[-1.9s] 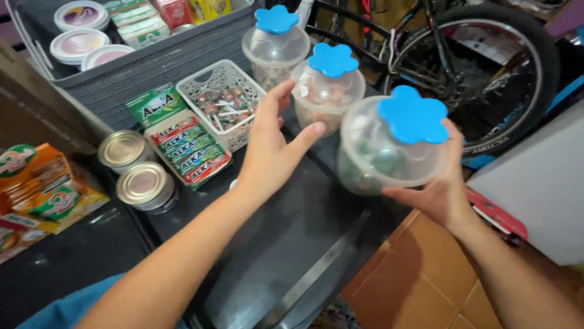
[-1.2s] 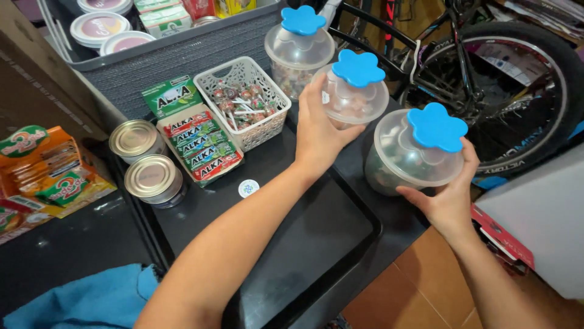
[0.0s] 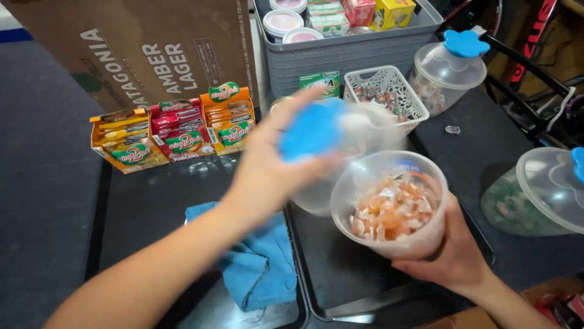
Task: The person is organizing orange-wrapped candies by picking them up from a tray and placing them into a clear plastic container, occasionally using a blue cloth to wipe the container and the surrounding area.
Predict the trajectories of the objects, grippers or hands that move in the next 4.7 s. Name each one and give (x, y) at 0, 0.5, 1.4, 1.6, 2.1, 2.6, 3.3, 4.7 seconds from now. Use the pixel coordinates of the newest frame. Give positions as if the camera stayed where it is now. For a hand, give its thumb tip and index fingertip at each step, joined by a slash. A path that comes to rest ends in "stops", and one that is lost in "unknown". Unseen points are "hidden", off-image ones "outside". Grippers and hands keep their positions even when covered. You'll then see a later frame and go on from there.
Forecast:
clear plastic container: (392, 206) (374, 217) (401, 178) (413, 171) (438, 160) (318, 158) (227, 98) (305, 139)
clear domed lid with blue flower knob: (324, 137) (273, 160) (266, 154) stops
blue cloth: (255, 260) (255, 260) (255, 260) (255, 260) (255, 260) (255, 260) (293, 212) (355, 129)
bunch of orange wrapped candies: (394, 208) (372, 222) (367, 185) (373, 181) (364, 180) (401, 173) stops
left hand: (344, 160)/(326, 88) (276, 167)/(258, 128) (331, 280)/(339, 229) (327, 278)/(339, 226) (327, 279)/(339, 224) (286, 198)/(314, 164) (206, 131)/(219, 97) (332, 183)/(309, 193)
right hand: (397, 268)/(427, 184) (378, 260)/(396, 189) (399, 214)/(429, 160) (413, 206)/(436, 149) (451, 198)/(443, 136) (347, 219)/(388, 118) (309, 207)/(311, 186) (323, 209)/(367, 135)

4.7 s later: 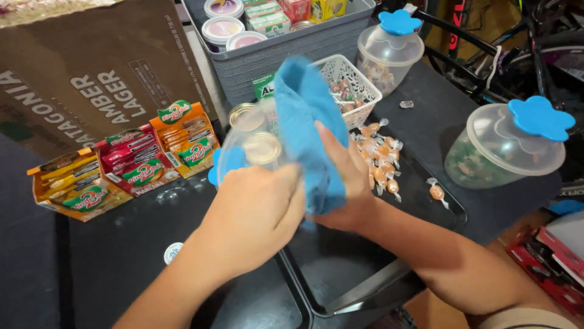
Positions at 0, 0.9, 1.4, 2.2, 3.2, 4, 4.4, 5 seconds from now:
clear plastic container: (265, 151) (296, 133) (264, 125) (301, 157) (323, 151) (330, 145) (330, 148) (312, 138)
blue cloth: (310, 133) (378, 100) (341, 123) (333, 153) (303, 147) (326, 150) (313, 146) (348, 157)
left hand: (301, 189)/(282, 204) (333, 192)/(333, 170) (224, 167)/(260, 150) (244, 130)/(283, 123) (320, 162)/(272, 106) (281, 139)/(269, 94) (308, 151)/(264, 98) (314, 161)/(340, 137)
right hand: (300, 216)/(325, 134) (381, 122)/(351, 109) (316, 183)/(325, 171) (368, 107)/(320, 103) (334, 179)/(304, 151) (337, 164)/(334, 136) (363, 170)/(369, 151) (353, 148)/(369, 130)

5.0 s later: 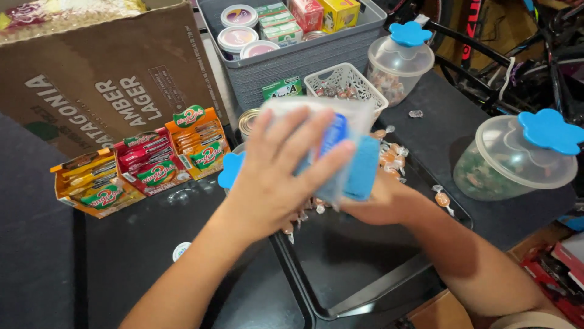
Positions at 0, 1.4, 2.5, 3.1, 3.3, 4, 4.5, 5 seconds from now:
clear plastic container: (319, 148) (322, 136) (361, 241) (345, 228) stops
blue cloth: (356, 166) (320, 143) (193, 230) (196, 237) stops
orange wrapped candy: hidden hidden hidden hidden hidden (352, 201) (349, 244) (343, 240)
left hand: (320, 171)/(347, 148) (338, 187)/(262, 150) (366, 288)/(310, 202) (352, 273)/(297, 197) (355, 280)/(300, 197) (354, 277)/(298, 191) stops
right hand: (361, 157)/(378, 140) (356, 133)/(334, 127) (174, 217)/(175, 206) (325, 172)/(323, 176) (325, 181)/(320, 175) (354, 207)/(348, 196) (346, 185)/(335, 177) (351, 175)/(348, 172)

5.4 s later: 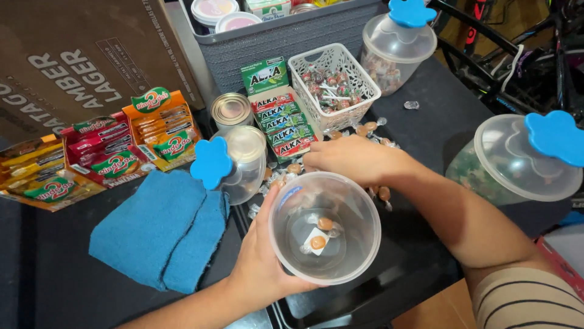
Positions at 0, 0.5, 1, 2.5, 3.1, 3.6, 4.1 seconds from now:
orange wrapped candy: hidden (331, 144) (302, 240) (300, 240) (295, 245) stops
right hand: (318, 186)/(320, 175) (327, 154)/(329, 142) (329, 204)/(323, 192) (310, 151)/(302, 153) (322, 142)/(325, 140) (335, 169)/(339, 165) (325, 171)/(324, 172)

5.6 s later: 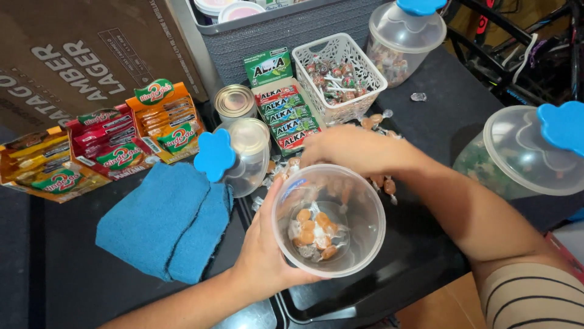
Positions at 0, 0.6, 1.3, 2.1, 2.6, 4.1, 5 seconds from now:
right hand: (316, 190)/(309, 180) (317, 136)/(314, 133) (307, 180)/(318, 179) (318, 186)/(332, 182) (341, 140)/(337, 138) (296, 192)/(286, 189) (325, 167)/(322, 165)

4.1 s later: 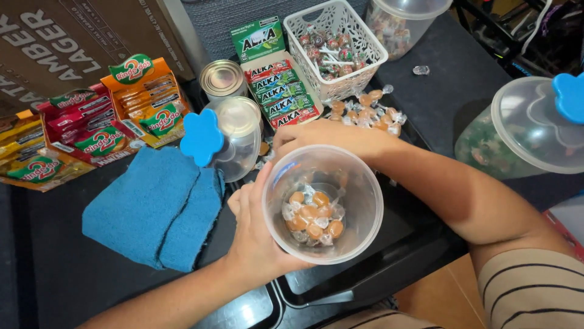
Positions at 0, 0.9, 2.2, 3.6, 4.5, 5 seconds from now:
clear plastic container: (322, 205) (322, 203) (323, 204) (324, 203) (324, 204) (112, 136)
left hand: (328, 263)/(265, 167) (326, 265)/(266, 165) (328, 264)/(266, 164) (329, 266)/(270, 162) (326, 265)/(270, 159) (162, 249)/outside
right hand: (290, 176)/(279, 174) (321, 149)/(318, 147) (312, 166)/(321, 161) (320, 137)/(314, 142) (332, 143)/(314, 134) (273, 225)/(255, 198)

